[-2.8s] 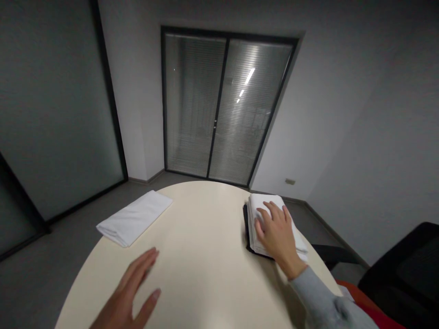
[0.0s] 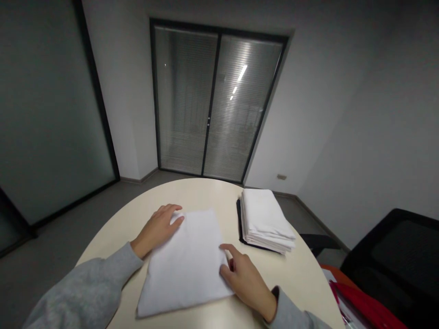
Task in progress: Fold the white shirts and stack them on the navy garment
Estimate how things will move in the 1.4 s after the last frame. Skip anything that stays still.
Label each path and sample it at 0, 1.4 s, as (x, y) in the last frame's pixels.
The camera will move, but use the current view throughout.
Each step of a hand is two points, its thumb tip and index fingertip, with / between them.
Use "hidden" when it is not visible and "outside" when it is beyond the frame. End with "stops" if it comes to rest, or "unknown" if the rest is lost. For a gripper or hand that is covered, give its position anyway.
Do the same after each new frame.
white button-up shirt: (188, 261) (187, 281)
left hand: (180, 215)/(180, 208) (156, 264)/(162, 272)
right hand: (226, 269)/(220, 248) (227, 317)/(218, 273)

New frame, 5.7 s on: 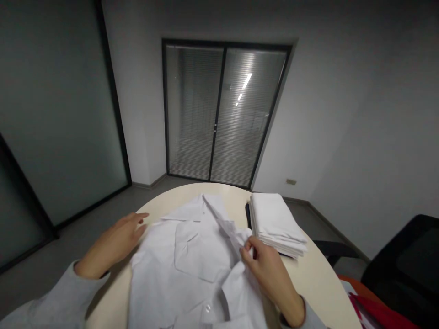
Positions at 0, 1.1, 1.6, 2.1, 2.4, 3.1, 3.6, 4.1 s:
white button-up shirt: (193, 270) (196, 263) (196, 265) (193, 265) (198, 263) (204, 262) (203, 254) (205, 254)
left hand: (147, 226)/(152, 219) (192, 228)/(194, 232) (204, 219)/(206, 215) (192, 202)/(190, 196) stops
right hand: (243, 248)/(244, 254) (196, 239)/(196, 238) (190, 247)/(190, 231) (195, 244)/(193, 244) (224, 220)/(219, 222) (236, 238)/(235, 230) (228, 207)/(229, 201) (225, 226)/(224, 217)

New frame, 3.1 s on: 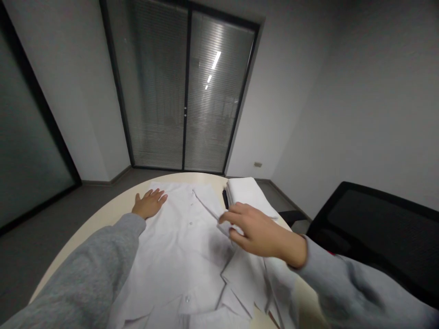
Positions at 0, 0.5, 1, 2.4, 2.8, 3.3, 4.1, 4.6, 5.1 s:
white button-up shirt: (185, 260) (183, 250) (185, 251) (183, 284) (193, 272) (183, 277) (190, 271) (183, 275) (180, 264)
left hand: (165, 196)/(165, 192) (165, 195)/(165, 192) (164, 197)/(164, 192) (59, 244)/(68, 225) (192, 285)/(203, 257) (144, 262)/(148, 246) (183, 282)/(194, 258) (204, 203)/(194, 209) (221, 196)/(225, 191)
right hand: (217, 230)/(216, 222) (205, 197)/(207, 192) (205, 219)/(203, 209) (227, 259)/(221, 255) (233, 266)/(228, 263) (247, 272)/(236, 261) (267, 286)/(258, 261) outside/(205, 286) (216, 309)/(208, 284)

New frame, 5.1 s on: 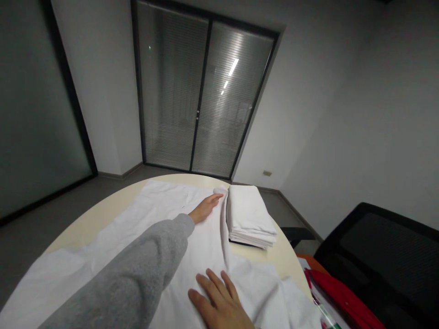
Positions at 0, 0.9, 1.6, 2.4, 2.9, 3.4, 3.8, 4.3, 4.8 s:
white button-up shirt: (165, 267) (165, 265) (152, 276) (143, 288) (143, 288) (146, 289) stops
left hand: (218, 202)/(223, 197) (217, 207)/(219, 205) outside outside outside outside outside outside outside/(201, 314)
right hand: (194, 324)/(190, 294) outside/(272, 311) outside/(259, 308) (332, 320)/(327, 314) (239, 320)/(239, 285) (265, 305)/(265, 277) (287, 298)/(293, 282) (278, 315)/(288, 284) outside/(262, 301)

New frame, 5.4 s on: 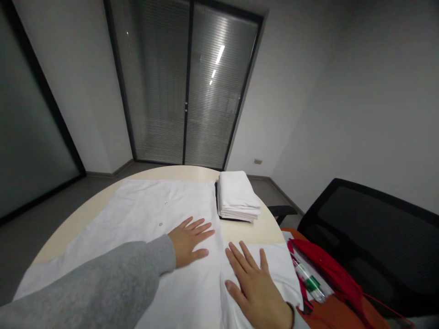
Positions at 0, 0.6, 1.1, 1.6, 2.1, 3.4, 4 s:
left hand: (209, 253)/(215, 232) (223, 317)/(232, 295) outside outside outside stops
right hand: (226, 280)/(224, 251) (230, 282)/(229, 253) (241, 267)/(237, 250) (251, 272)/(244, 249) (282, 266)/(283, 254) (263, 262)/(267, 249) (253, 252)/(254, 234)

